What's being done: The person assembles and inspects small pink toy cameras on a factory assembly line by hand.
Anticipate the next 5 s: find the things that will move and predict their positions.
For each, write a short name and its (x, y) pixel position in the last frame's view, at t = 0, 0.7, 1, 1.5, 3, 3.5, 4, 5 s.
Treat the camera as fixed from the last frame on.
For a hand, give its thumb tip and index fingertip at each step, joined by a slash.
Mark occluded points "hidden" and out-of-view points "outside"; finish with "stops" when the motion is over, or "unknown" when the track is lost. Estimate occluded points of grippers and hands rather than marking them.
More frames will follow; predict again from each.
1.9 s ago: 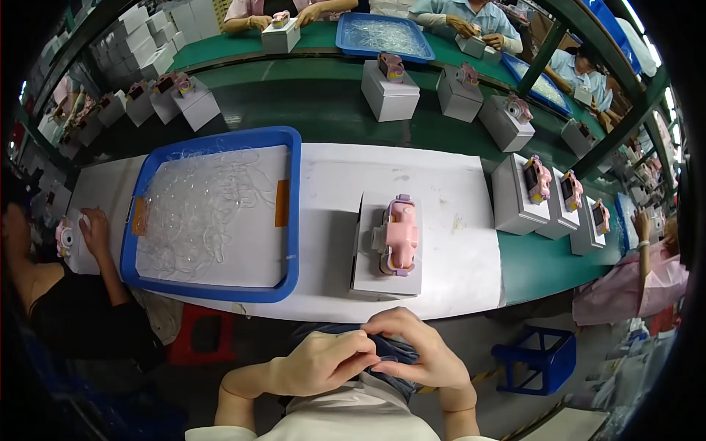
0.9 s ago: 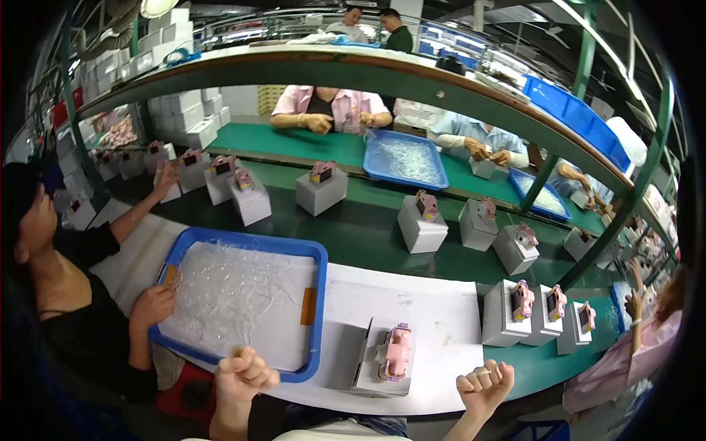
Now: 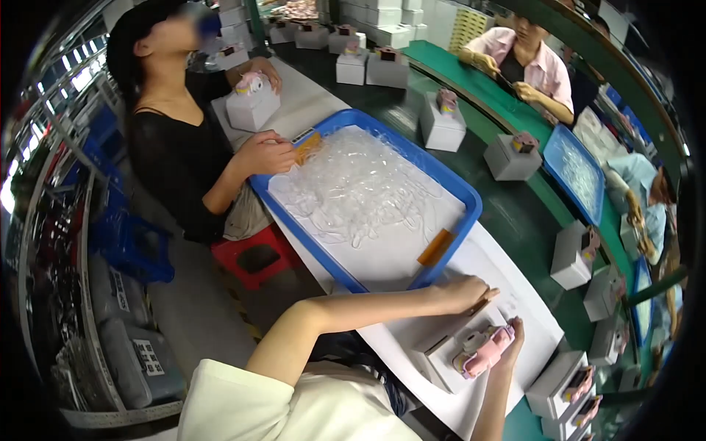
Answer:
white box with pink toy camera: (469, 351) (440, 379) (440, 381) (438, 363) (452, 371) (449, 357) (444, 360) (431, 362)
left hand: (493, 290)/(478, 299) (457, 323)/(456, 329) (450, 344)/(456, 322) (460, 331)/(448, 311) (475, 352)/(468, 332) (459, 369)/(466, 336) (454, 369)/(462, 350) (432, 341)/(436, 336)
right hand: (515, 321)/(511, 325) (491, 372)/(488, 356) (490, 386)/(490, 365) (477, 368)/(485, 362) (471, 378)/(490, 366) (459, 371)/(485, 361) (458, 372)/(469, 375) (467, 373)/(476, 364)

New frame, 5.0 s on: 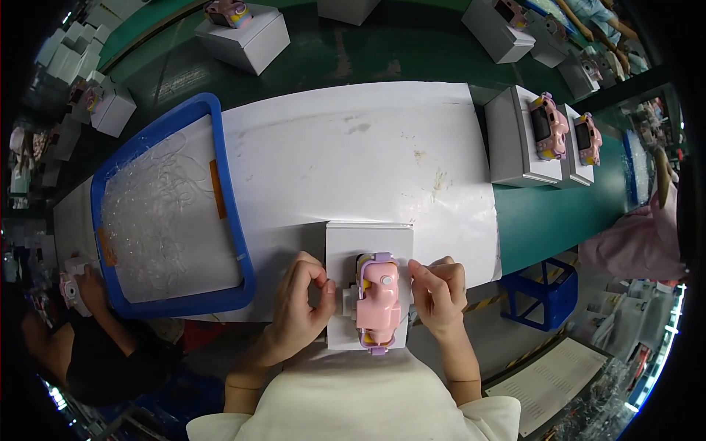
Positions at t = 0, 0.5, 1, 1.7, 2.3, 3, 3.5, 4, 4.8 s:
white box with pink toy camera: (370, 287) (368, 280) (373, 275) (373, 293) (343, 291) (304, 276) (314, 283) (360, 298) (333, 269)
left hand: (331, 285)/(325, 280) (321, 244)/(317, 224) (298, 233)/(313, 212) (336, 288)/(348, 260) (380, 268)/(382, 250) (287, 249)/(293, 266) (238, 287)/(271, 232) (287, 318)/(259, 289) (278, 300)/(272, 308)
right hand: (419, 271)/(411, 262) (408, 254)/(405, 224) (409, 217)/(400, 193) (400, 237)/(389, 217) (398, 244)/(397, 218) (357, 314)/(347, 234) (328, 359)/(425, 309) (393, 381)/(505, 275) unknown

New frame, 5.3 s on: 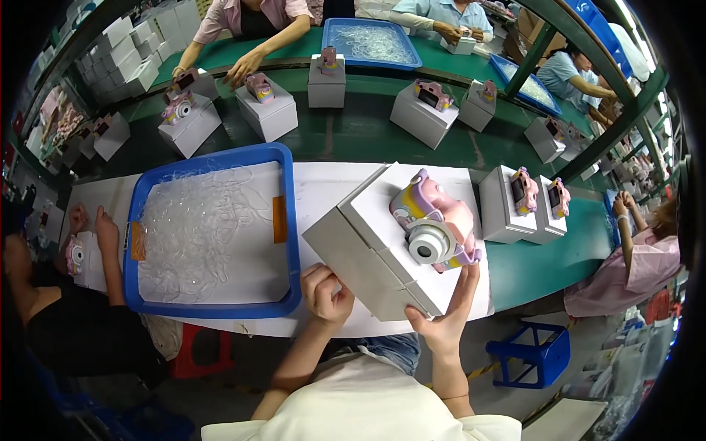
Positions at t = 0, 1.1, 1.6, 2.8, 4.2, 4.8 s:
white box with pink toy camera: (392, 243) (386, 195) (374, 233) (397, 123) hidden (375, 115)
white box with pink toy camera: (327, 79) (327, 79) (327, 79) (327, 79) (404, 140) (374, 257)
left hand: (343, 271)/(342, 276) (332, 299)/(336, 285) (337, 248)/(343, 232) (313, 286)/(317, 267) (292, 321)/(297, 314) (195, 256)/(194, 253)
right hand: (403, 313)/(470, 248) (382, 247)/(442, 202) (376, 289)/(437, 225) (394, 159)/(447, 134) (403, 182)/(453, 128) (374, 315)/(414, 259)

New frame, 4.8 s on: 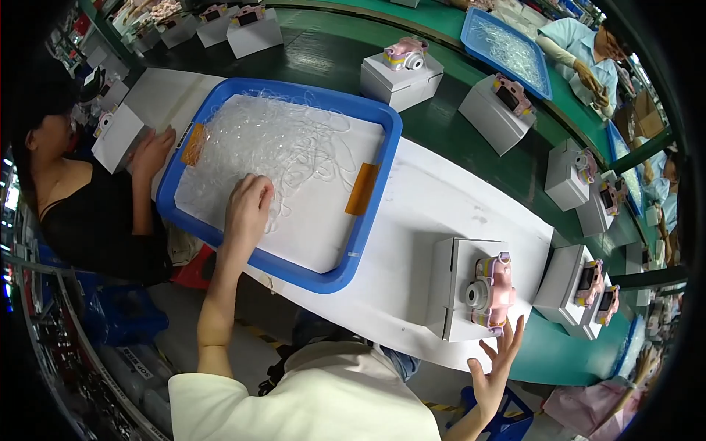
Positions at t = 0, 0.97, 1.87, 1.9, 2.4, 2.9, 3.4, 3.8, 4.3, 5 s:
white box with pink toy camera: (471, 289) (471, 289) (471, 289) (471, 289) (471, 289) (471, 289) (471, 289) (471, 289) (366, 301) (340, 295)
clear elastic band: hidden hidden (279, 157) (272, 149) (288, 175) (341, 302) (349, 290) (429, 167) (395, 236) hidden
left hand: (269, 195)/(269, 190) (260, 155)/(256, 141) (283, 155)/(279, 156) (279, 145)/(275, 147) (291, 175)/(290, 178) (329, 304)/(328, 299) (257, 221)/(252, 231) (389, 155)/(381, 164) (364, 209)/(373, 228) (338, 235)/(345, 240)
right hand: (468, 361)/(519, 317) (521, 353)/(538, 329) (523, 345)/(533, 321) (524, 346)/(534, 322) (531, 373)/(538, 348) (334, 319)/(343, 319) (512, 377)/(485, 398) (481, 162)/(478, 181) (424, 248)/(415, 255) (393, 278)/(387, 283)

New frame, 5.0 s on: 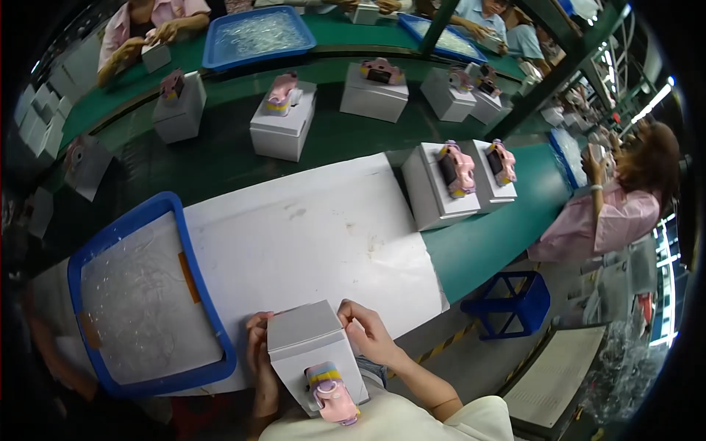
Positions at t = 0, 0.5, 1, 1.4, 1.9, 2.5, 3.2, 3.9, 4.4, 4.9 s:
white box with pink toy camera: (314, 358) (352, 359) (374, 354) (392, 341) (426, 334) (382, 327) (373, 333) (401, 341) (395, 347) (400, 339)
left hand: (270, 331)/(276, 326) (297, 357)/(286, 321) (310, 343)/(289, 327) (325, 319)/(304, 317) (372, 346)/(334, 330) (391, 360)/(354, 350) (313, 332)/(303, 338) (287, 338)/(299, 322) (272, 337)/(282, 308) (296, 332)/(316, 301)
right hand: (346, 318)/(345, 325) (357, 328)/(356, 323) (360, 334)/(364, 314) (368, 345)/(369, 308) (378, 361)/(380, 317) (387, 359)/(402, 339) (374, 303)/(384, 317) (396, 285)/(394, 312) (395, 281)/(388, 274) (371, 280)/(356, 261)

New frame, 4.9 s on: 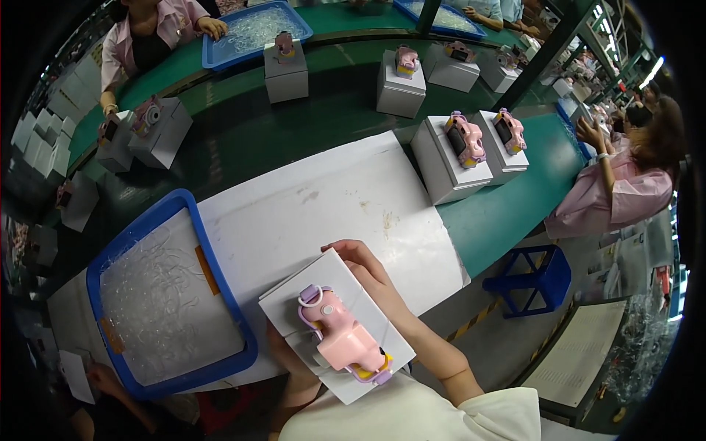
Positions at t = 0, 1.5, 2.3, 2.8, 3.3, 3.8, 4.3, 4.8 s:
white box with pink toy camera: (336, 327) (247, 85) stops
white box with pink toy camera: (402, 83) (402, 83) (383, 40) (329, 243) (274, 307) stops
clear elastic band: hidden hidden hidden hidden hidden (102, 324) (213, 375) (206, 383)
left hand: (278, 313)/(296, 287) (286, 291)/(296, 277) (274, 300)/(281, 288) (246, 341)/(246, 330) (165, 340)/(157, 332) (101, 327)/(100, 325) (208, 391)/(194, 382) (187, 383)/(176, 380)
right hand: (346, 268)/(332, 249) (387, 70)/(429, 69) (384, 57)/(435, 57) (344, 299)/(396, 225) (340, 360)/(335, 308) (390, 326)/(388, 301) (255, 409)/(231, 385) (255, 393)/(250, 397)

